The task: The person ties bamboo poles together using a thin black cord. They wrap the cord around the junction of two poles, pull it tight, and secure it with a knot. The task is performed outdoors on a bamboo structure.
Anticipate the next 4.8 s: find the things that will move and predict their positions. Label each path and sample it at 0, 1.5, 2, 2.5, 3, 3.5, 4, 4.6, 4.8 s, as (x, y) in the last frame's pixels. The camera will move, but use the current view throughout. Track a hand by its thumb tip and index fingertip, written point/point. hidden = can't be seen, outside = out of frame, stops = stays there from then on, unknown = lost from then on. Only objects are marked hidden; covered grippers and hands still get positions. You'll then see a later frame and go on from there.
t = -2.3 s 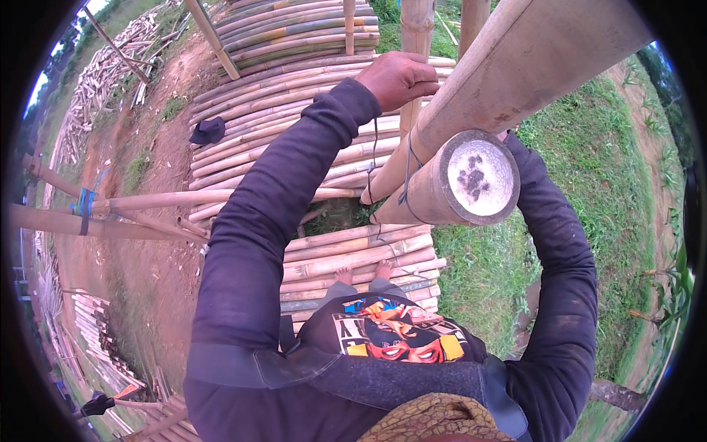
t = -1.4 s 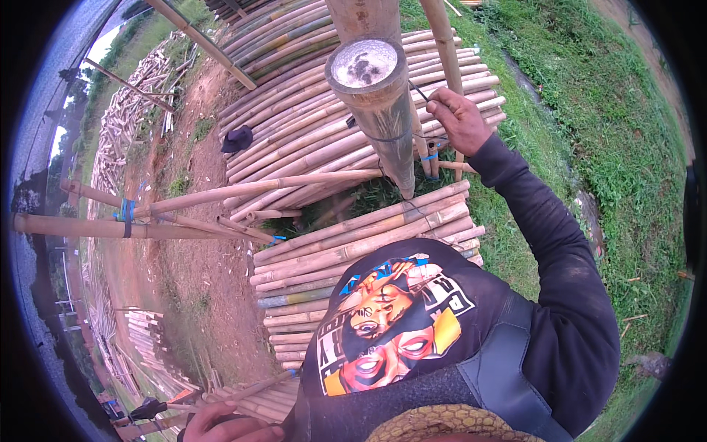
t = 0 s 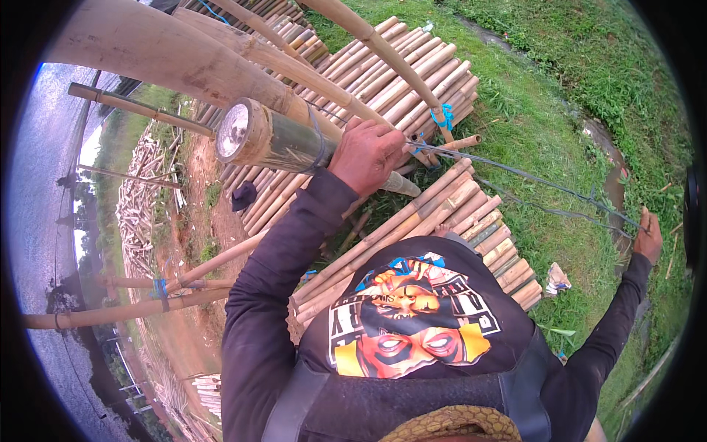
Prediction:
thin black cord: (486, 162) (315, 225) (311, 171) (315, 151) (332, 70) (334, 161) (383, 213) (318, 230) (281, 181)
left hand: (402, 148)/(395, 148) (309, 224)/(312, 204) (282, 180)/(293, 183) (282, 83)/(282, 78) (264, 77)/(255, 67) (392, 185)/(393, 158) (382, 206)/(367, 191) (318, 196)/(315, 189) (269, 180)/(303, 181)
right hand: (645, 212)/(645, 216) (320, 265)/(321, 262) (320, 233)/(324, 225) (320, 90)/(302, 83) (363, 55)/(360, 50) (403, 171)/(393, 170) (386, 232)/(381, 227) (340, 285)/(340, 273) (339, 270)/(344, 253)

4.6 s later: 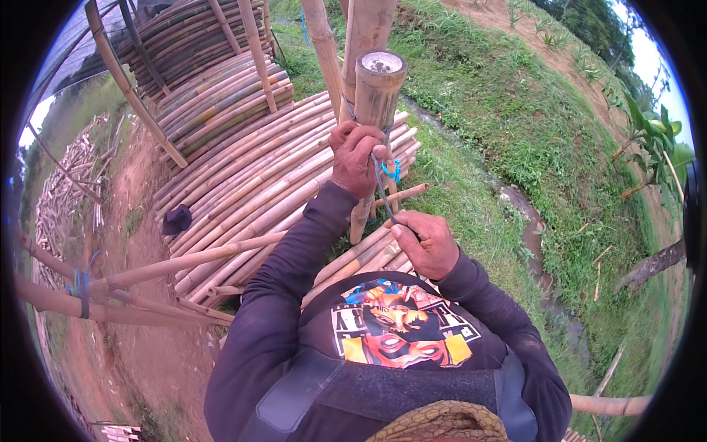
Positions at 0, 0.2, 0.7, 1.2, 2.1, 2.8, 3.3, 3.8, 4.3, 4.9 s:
thin black cord: (379, 177) (352, 129) (347, 136) (356, 164) (376, 135) (371, 134) (366, 143) (363, 153) (442, 149) (405, 173)
left hand: (388, 145)/(377, 145) (349, 120)/(365, 138) (347, 63)/(351, 77) (348, 76)/(350, 81) (440, 196)/(441, 180) (372, 188)/(375, 176) (324, 102)/(327, 101) (332, 85)/(330, 85) (391, 169)/(403, 158) (357, 133)/(394, 111)
right hand: (397, 231)/(391, 224) (395, 217)/(393, 207) (375, 81)/(362, 72) (359, 94)/(347, 84) (455, 200)/(449, 203) (363, 222)/(360, 218) (395, 115)/(389, 108) (387, 104)/(382, 98) (543, 173)/(534, 193) (398, 206)/(394, 213)

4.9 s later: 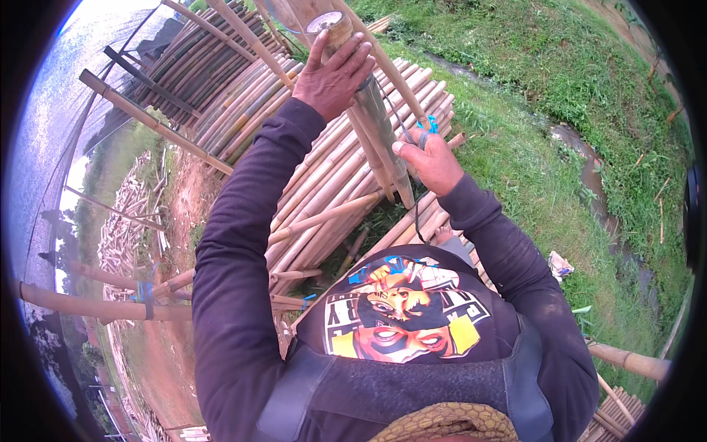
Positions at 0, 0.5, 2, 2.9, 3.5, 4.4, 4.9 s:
thin black cord: (395, 113) (390, 120) (362, 101) (374, 106) (362, 83) (362, 85) (351, 89)
left hand: (348, 91)/(371, 60) (349, 90)/(371, 63) (308, 72)/(309, 71) (341, 111)/(336, 103) (402, 118)/(396, 113) (399, 119)/(393, 114) (370, 111)/(374, 105)
right hand: (397, 146)/(398, 155) (386, 152)/(388, 159) (410, 77)/(405, 78) (432, 89)/(430, 83) (421, 121)/(417, 121) (413, 125)/(412, 122) (378, 139)/(374, 136)

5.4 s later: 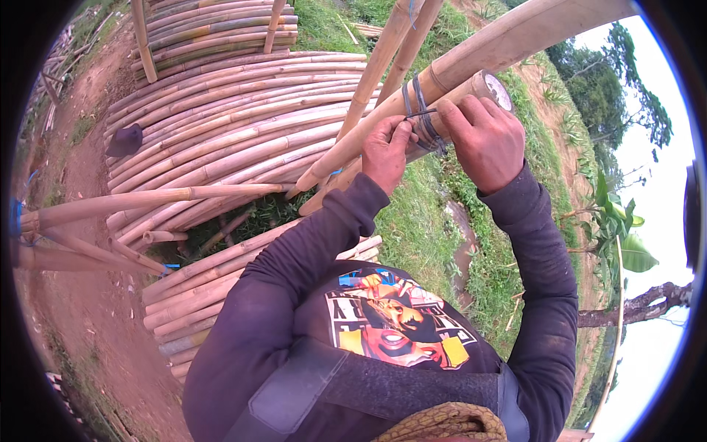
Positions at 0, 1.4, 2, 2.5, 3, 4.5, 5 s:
thin black cord: (423, 116) (459, 148) (544, 150) (441, 92) (419, 123) (424, 102) (420, 106)
left hand: (406, 124)/(412, 125) (463, 182)/(482, 179) (564, 67)/(563, 65) (414, 8)/(426, 10) (421, 15)/(424, 14) (426, 37)/(435, 38) (421, 42)/(432, 43)
right hand: (448, 125)/(448, 112) (443, 171)/(447, 156) (500, 102)/(498, 99) (480, 116)/(503, 99) (470, 99)/(490, 107) unknown

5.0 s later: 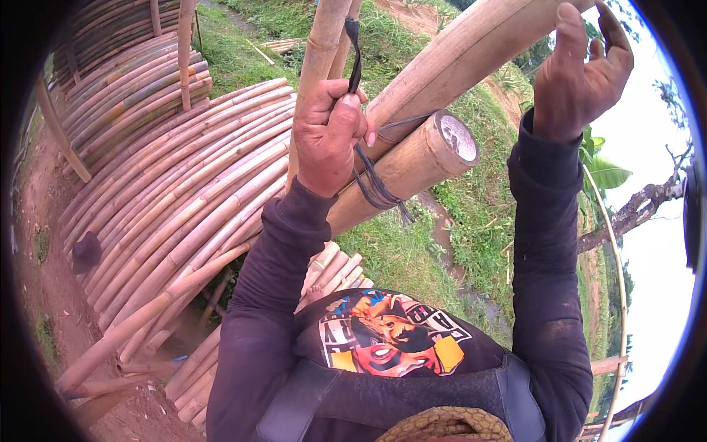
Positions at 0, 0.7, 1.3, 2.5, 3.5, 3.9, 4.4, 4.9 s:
thin black cord: (376, 186) (378, 187) (386, 196) (381, 175) (358, 146) (346, 146) (365, 170) (360, 171)
left hand: (354, 99)/(368, 97) (349, 76)/(357, 75) (358, 113)/(367, 113) (303, 138)/(318, 126) (264, 163)/(276, 166) (259, 152)/(266, 156) (336, 183)/(332, 175) (346, 169)/(341, 162)
right hand: (562, 15)/(591, 15) (424, 146)/(448, 153) (612, 169)/(620, 147) (537, 28)/outside (307, 191)/(321, 197) (314, 182)/(323, 186) (353, 264)/(348, 252) (377, 288)/(375, 280)

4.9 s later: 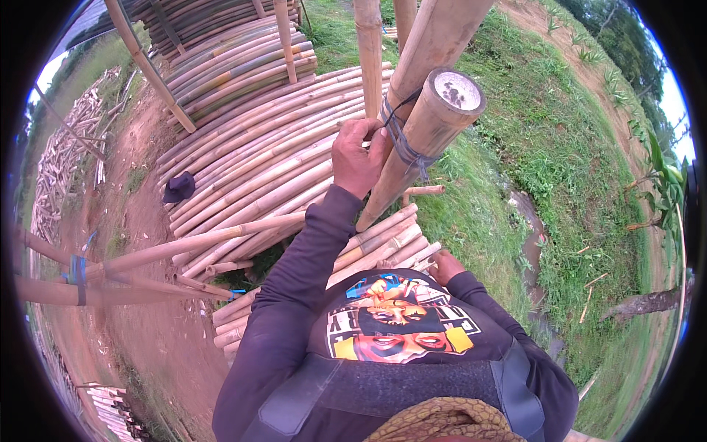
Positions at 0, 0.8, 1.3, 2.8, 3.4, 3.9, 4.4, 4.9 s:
thin black cord: (398, 135) (395, 140) (404, 144) (388, 111) (381, 125) (406, 135) (405, 144) (394, 139)
left hand: (385, 131)/(380, 125) (382, 120)/(387, 124) (401, 116)/(402, 121) (388, 125)/(402, 129) (399, 127)/(398, 112) (405, 111)/(403, 108) (401, 122)/(404, 113) (396, 137)/(404, 117)
right hand: (428, 270)/(430, 262) (424, 256)/(426, 252) (415, 193)/(419, 174) (396, 119)/(403, 101) (387, 127)/(400, 114) (395, 151)/(390, 144) (405, 156)/(399, 159) (400, 135)/(394, 143)

